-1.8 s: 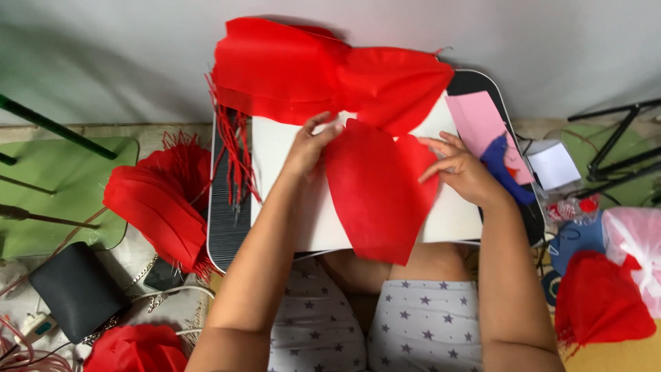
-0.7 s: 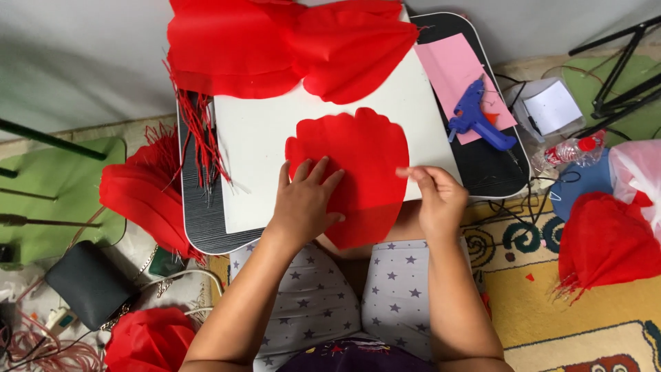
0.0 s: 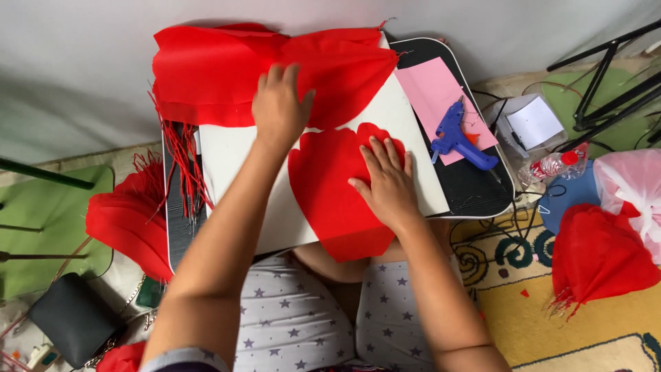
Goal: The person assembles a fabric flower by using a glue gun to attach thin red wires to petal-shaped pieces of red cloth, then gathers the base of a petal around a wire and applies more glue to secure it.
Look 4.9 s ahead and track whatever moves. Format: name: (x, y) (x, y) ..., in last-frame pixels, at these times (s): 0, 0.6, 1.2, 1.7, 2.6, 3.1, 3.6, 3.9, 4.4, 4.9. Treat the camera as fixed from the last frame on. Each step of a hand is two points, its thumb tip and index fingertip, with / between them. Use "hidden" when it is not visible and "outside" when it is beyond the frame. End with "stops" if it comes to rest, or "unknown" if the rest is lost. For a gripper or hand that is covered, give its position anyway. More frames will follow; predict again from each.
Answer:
single red cloth petal: (344, 191) (348, 180) (348, 180) (348, 180) (335, 188) (328, 189) (332, 194) stops
bunch of wired red petals: (339, 74) (342, 82) (316, 61) (327, 74) (324, 76) (324, 76) (326, 71) (312, 67) (308, 74) (306, 72)
left hand: (310, 94)/(296, 69) (374, 51)/(370, 45) (376, 41)/(372, 23) (361, 60)/(368, 38) (317, 238)/(305, 185) (319, 89)/(301, 65) (385, 62)/(372, 50) (376, 27)/(371, 24) (368, 40)/(379, 49) (353, 49)/(364, 49)
right hand: (351, 178)/(362, 146) (352, 175)/(364, 145) (356, 174)/(364, 142) (355, 172)/(365, 140) (407, 173)/(395, 193) (368, 190)/(369, 175) (368, 186)/(372, 171) stops

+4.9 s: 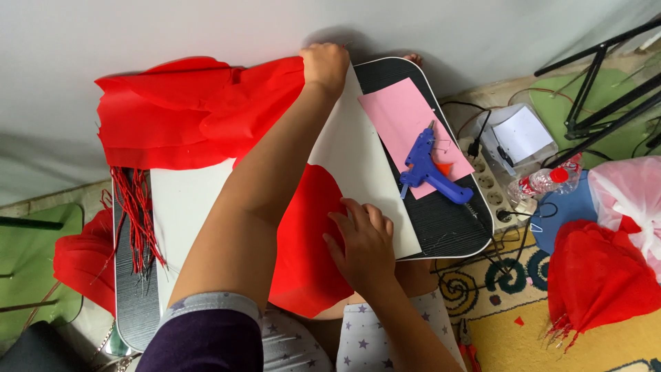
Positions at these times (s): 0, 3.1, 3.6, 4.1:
stack of red cloth petals: (160, 119) (233, 92) (254, 82) (264, 105)
bunch of wired red petals: (263, 103) hidden outside (6, 137)
right hand: (328, 231)/(332, 215) (207, 73)/(218, 27) (265, 68)/(271, 67) (312, 118)/(327, 80)

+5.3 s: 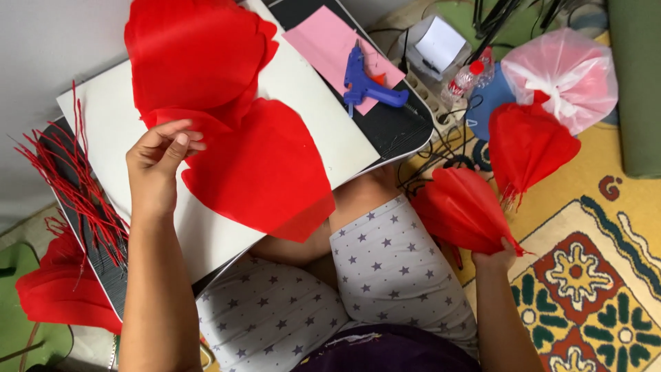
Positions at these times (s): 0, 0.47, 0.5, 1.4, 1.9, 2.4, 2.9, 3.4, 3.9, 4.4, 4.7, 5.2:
single red cloth petal: (263, 170) (263, 170) (263, 170) (263, 170) (263, 170) (263, 170) (263, 170) (263, 170) (263, 170) (267, 161) (270, 135) (276, 130)
stack of red cloth petals: (196, 57) (196, 57) (196, 57) (196, 57) (213, 58) (161, 66) (138, 64) (185, 72) (170, 71) (138, 67) (125, 80) (125, 80)
left hand: (185, 136)/(189, 123) (192, 143)/(196, 133) (192, 143)/(195, 133) (138, 71)/(92, 69) (187, 78)/(155, 71) (149, 78)/(138, 47) (178, 98)/(166, 74) (145, 76)/(93, 68) (102, 64)/(106, 44) (125, 75)/(78, 29) (236, 159)/(223, 125) (116, 237)/(103, 228)
right hand: (507, 234)/(501, 234) (502, 256)/(515, 264) (505, 254)/(515, 258) (384, 183)/(385, 182) (482, 223)/(481, 225) (408, 205)/(405, 198) (260, 169)/(253, 138) (259, 166)/(253, 136) (259, 165)/(253, 137) (261, 142)/(258, 112) (266, 117)/(260, 91) (230, 207)/(231, 206)

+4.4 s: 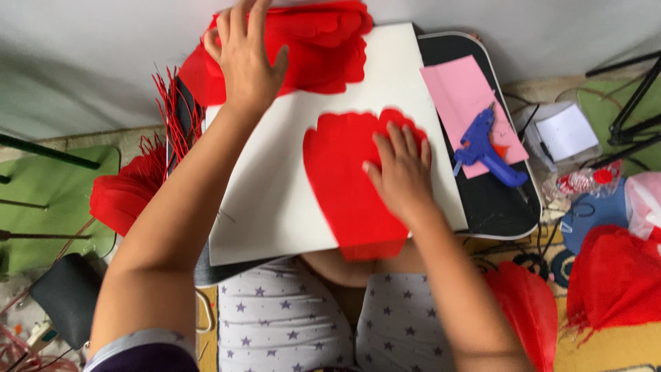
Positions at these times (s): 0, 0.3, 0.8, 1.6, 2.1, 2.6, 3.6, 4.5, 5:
single red cloth petal: (359, 181) (373, 157) (378, 152) stops
stack of red cloth petals: (289, 50) (262, 61) stops
thin red wire: hidden hidden hidden (210, 166) (197, 186) (182, 180) (360, 119) (349, 130) (366, 131)
left hand: (281, 55)/(269, 4) (334, 167)/(338, 132) (214, 198)/(208, 185) (132, 215)/(94, 201) (202, 163)/(168, 132) (183, 151)/(153, 125) (361, 149)/(367, 143) (348, 138)/(353, 143) (357, 165)/(363, 148)
right hand: (366, 162)/(375, 133) (380, 141)/(386, 114) (313, 212)/(315, 211) (226, 193)/(237, 191) (214, 212)/(211, 196) (271, 243)/(269, 223) (363, 198)/(360, 195) (353, 207)/(353, 206) (367, 199)/(361, 189)

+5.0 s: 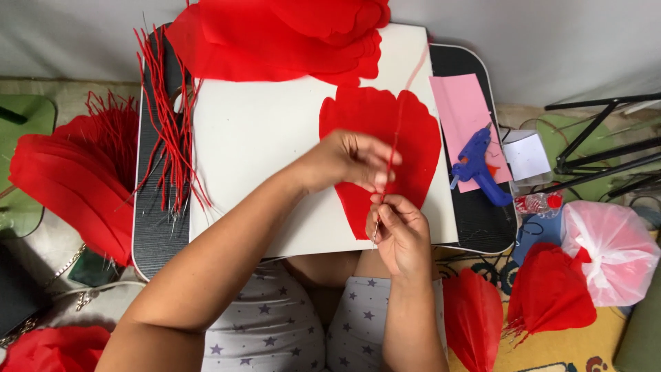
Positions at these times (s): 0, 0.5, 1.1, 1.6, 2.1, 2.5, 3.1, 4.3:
thin red wire: (397, 139) (402, 128) (399, 121) (392, 120) (405, 127) (420, 141) (438, 153) (447, 175)
left hand: (388, 175)/(394, 157) (390, 184)/(399, 166) (389, 172)/(397, 155) (388, 165)/(393, 152) (390, 175)/(397, 157) (392, 190)/(402, 171) (389, 205)/(394, 193) (393, 217)/(400, 205)
right hand: (382, 209)/(376, 197) (377, 208)/(374, 199) (378, 206)/(376, 195) (373, 205)/(378, 200) (395, 201)/(390, 194) (435, 158)/(426, 150) (434, 151)/(426, 157) (475, 158)/(464, 163)

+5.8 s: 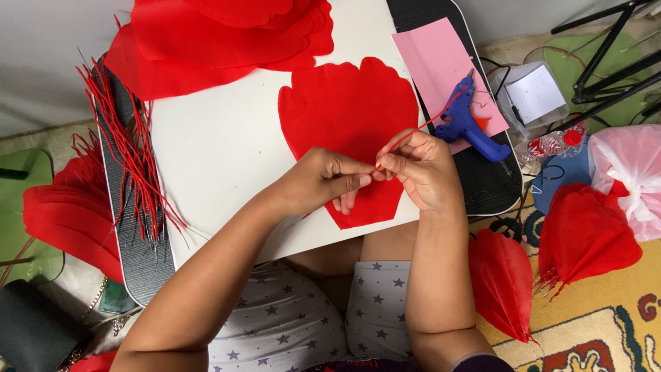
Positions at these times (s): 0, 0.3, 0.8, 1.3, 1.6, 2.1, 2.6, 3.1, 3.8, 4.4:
thin red wire: (393, 148) (401, 152) (404, 158) (406, 162) (401, 158) (397, 163) (380, 184) (379, 186) (375, 205) (378, 213)
left hand: (366, 183)/(381, 175) (368, 182)/(381, 172) (379, 180)/(396, 173) (381, 183)/(400, 174) (377, 178)/(392, 167) (383, 188)/(398, 177) (388, 191)/(403, 183) (389, 190)/(404, 166) (387, 194)/(396, 182) (392, 201)/(396, 182)
right hand: (381, 155)/(383, 148) (410, 133)/(402, 137) (410, 140)/(399, 151) (417, 140)/(405, 155) (417, 137)/(401, 151) (453, 128)/(442, 125) (432, 133)/(422, 138) (434, 131)/(429, 139) (403, 146)/(400, 158) (409, 149)/(409, 149)

